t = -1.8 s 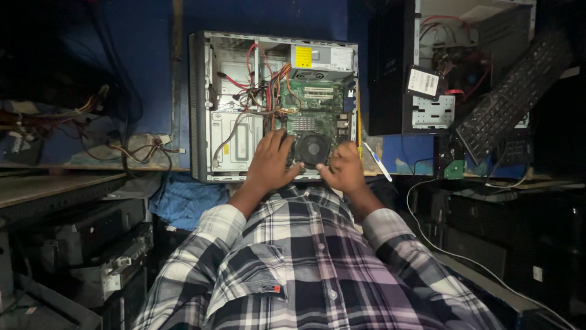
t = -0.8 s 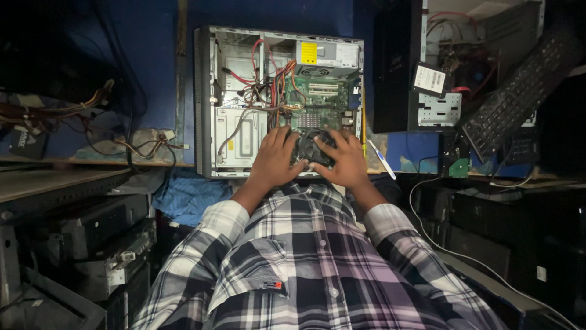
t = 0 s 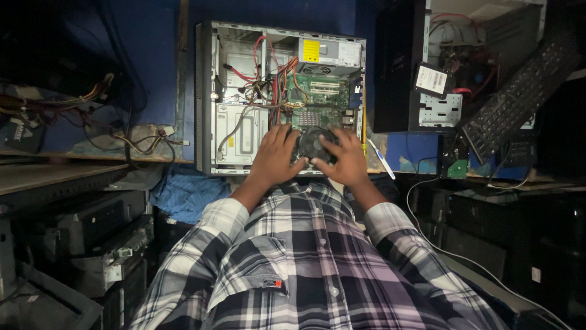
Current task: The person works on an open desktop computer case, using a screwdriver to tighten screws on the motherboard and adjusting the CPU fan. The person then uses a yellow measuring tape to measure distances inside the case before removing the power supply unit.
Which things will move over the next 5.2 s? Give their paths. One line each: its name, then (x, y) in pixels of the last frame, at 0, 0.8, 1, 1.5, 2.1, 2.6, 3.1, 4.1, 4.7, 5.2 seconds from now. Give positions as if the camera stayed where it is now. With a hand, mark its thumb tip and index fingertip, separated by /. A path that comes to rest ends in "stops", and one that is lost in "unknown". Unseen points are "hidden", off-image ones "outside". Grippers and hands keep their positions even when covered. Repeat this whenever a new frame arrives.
left hand: (305, 160)/(296, 130) (304, 161)/(295, 130) (304, 160)/(294, 130) (304, 161)/(300, 126) (304, 163)/(309, 142) (308, 161)/(304, 137) (306, 161)/(307, 141) (305, 163)/(297, 140) (305, 164)/(303, 143) (306, 164)/(308, 147)
right hand: (316, 163)/(323, 142) (318, 157)/(326, 147) (320, 163)/(338, 163) (318, 157)/(330, 155) (318, 155)/(319, 138) (323, 152)/(333, 156) (315, 160)/(315, 135) (317, 161)/(332, 163) (316, 155)/(323, 153) (309, 161)/(310, 137)

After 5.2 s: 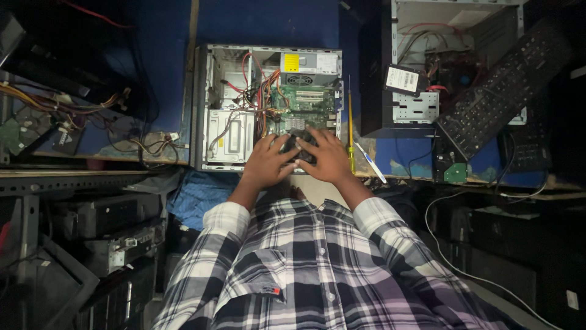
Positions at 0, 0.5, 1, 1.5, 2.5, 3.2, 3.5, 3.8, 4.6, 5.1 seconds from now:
right hand: (298, 162)/(298, 140) (301, 161)/(304, 141) (304, 161)/(321, 161) (300, 161)/(303, 139) (305, 159)/(310, 142) (303, 164)/(305, 134) (304, 163)/(306, 139) (306, 165)/(311, 150) (304, 164)/(314, 157) (301, 163)/(302, 141)

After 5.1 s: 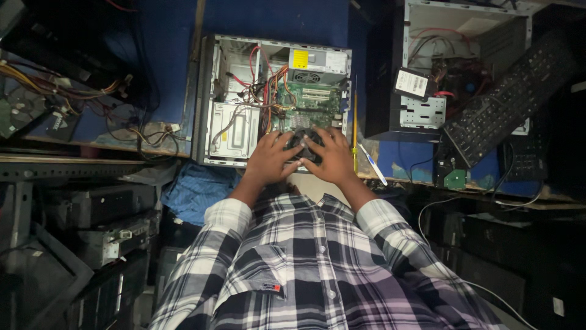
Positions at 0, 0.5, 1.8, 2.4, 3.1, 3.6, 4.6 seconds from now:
right hand: (304, 162)/(306, 139) (303, 162)/(307, 139) (306, 164)/(321, 160) (305, 161)/(307, 140) stops

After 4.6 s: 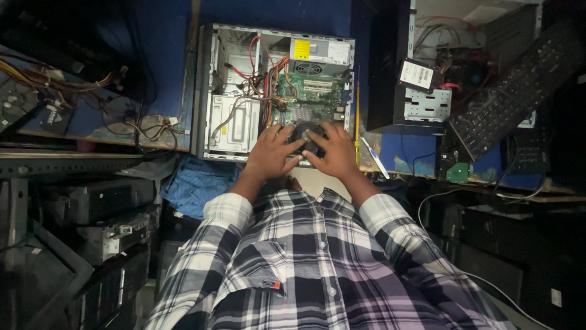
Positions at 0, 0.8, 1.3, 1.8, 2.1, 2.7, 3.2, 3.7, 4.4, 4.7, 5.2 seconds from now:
left hand: (300, 159)/(302, 140) (299, 160)/(300, 141) (298, 157)/(293, 136) (294, 145)/(285, 125) (293, 141)/(285, 123) (291, 142)/(285, 125) (287, 142)/(284, 141) (285, 146)/(282, 144) (274, 113)/(280, 102) (272, 111)/(276, 102) (268, 102)/(271, 101)
right hand: (305, 154)/(308, 132) (306, 153)/(309, 132) (308, 156)/(326, 157) (310, 151)/(322, 144) (310, 150)/(321, 134) (307, 149)/(319, 121) stops

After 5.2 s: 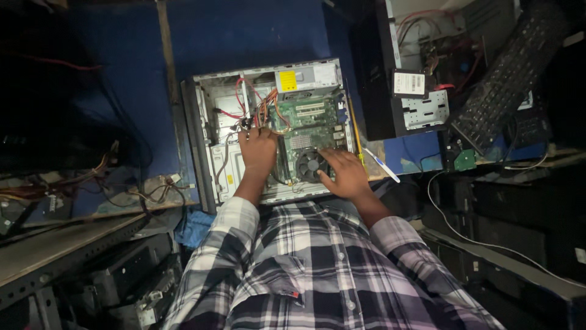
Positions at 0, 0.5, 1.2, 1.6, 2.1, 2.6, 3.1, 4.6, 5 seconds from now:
left hand: (269, 139)/(272, 137) (270, 139)/(273, 128) (275, 143)/(273, 126) (276, 141)/(273, 129) (282, 154)/(284, 144) (273, 144)/(273, 135) (271, 146)/(275, 142) (276, 161)/(275, 152) (291, 179)/(284, 156)

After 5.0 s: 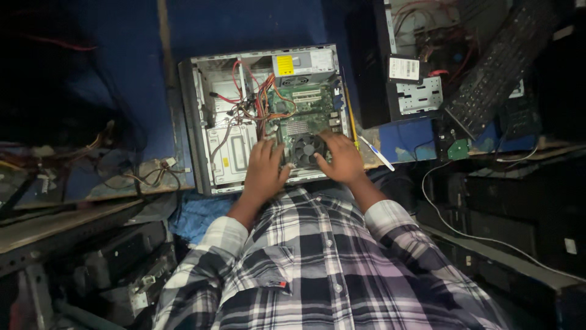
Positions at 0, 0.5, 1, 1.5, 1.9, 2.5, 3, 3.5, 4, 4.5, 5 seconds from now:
open desktop computer case with green motherboard: (265, 118) (265, 118) (265, 118) (265, 118) (266, 118) (266, 120) (261, 116) (262, 112) (250, 107) (252, 97) (250, 99)
black CPU fan: (309, 149) (307, 150) (306, 151) (291, 170) stops
left hand: (289, 165)/(282, 142) (304, 175)/(302, 150) (302, 176)/(297, 153) (255, 175)/(248, 162) (254, 176)/(247, 165) (234, 168)/(230, 152) (263, 178)/(240, 168) (255, 166)/(223, 160) (222, 149)/(193, 143) (252, 168)/(215, 152) (233, 168)/(202, 142)
right hand: (318, 156)/(321, 134) (309, 169)/(310, 143) (318, 165)/(327, 161) (332, 144)/(342, 129) (345, 141)/(347, 127) (334, 162)/(337, 149) (326, 153)/(331, 149) (322, 142)/(329, 152) (311, 146)/(310, 153) (320, 118)/(320, 129) (316, 130)/(314, 141)

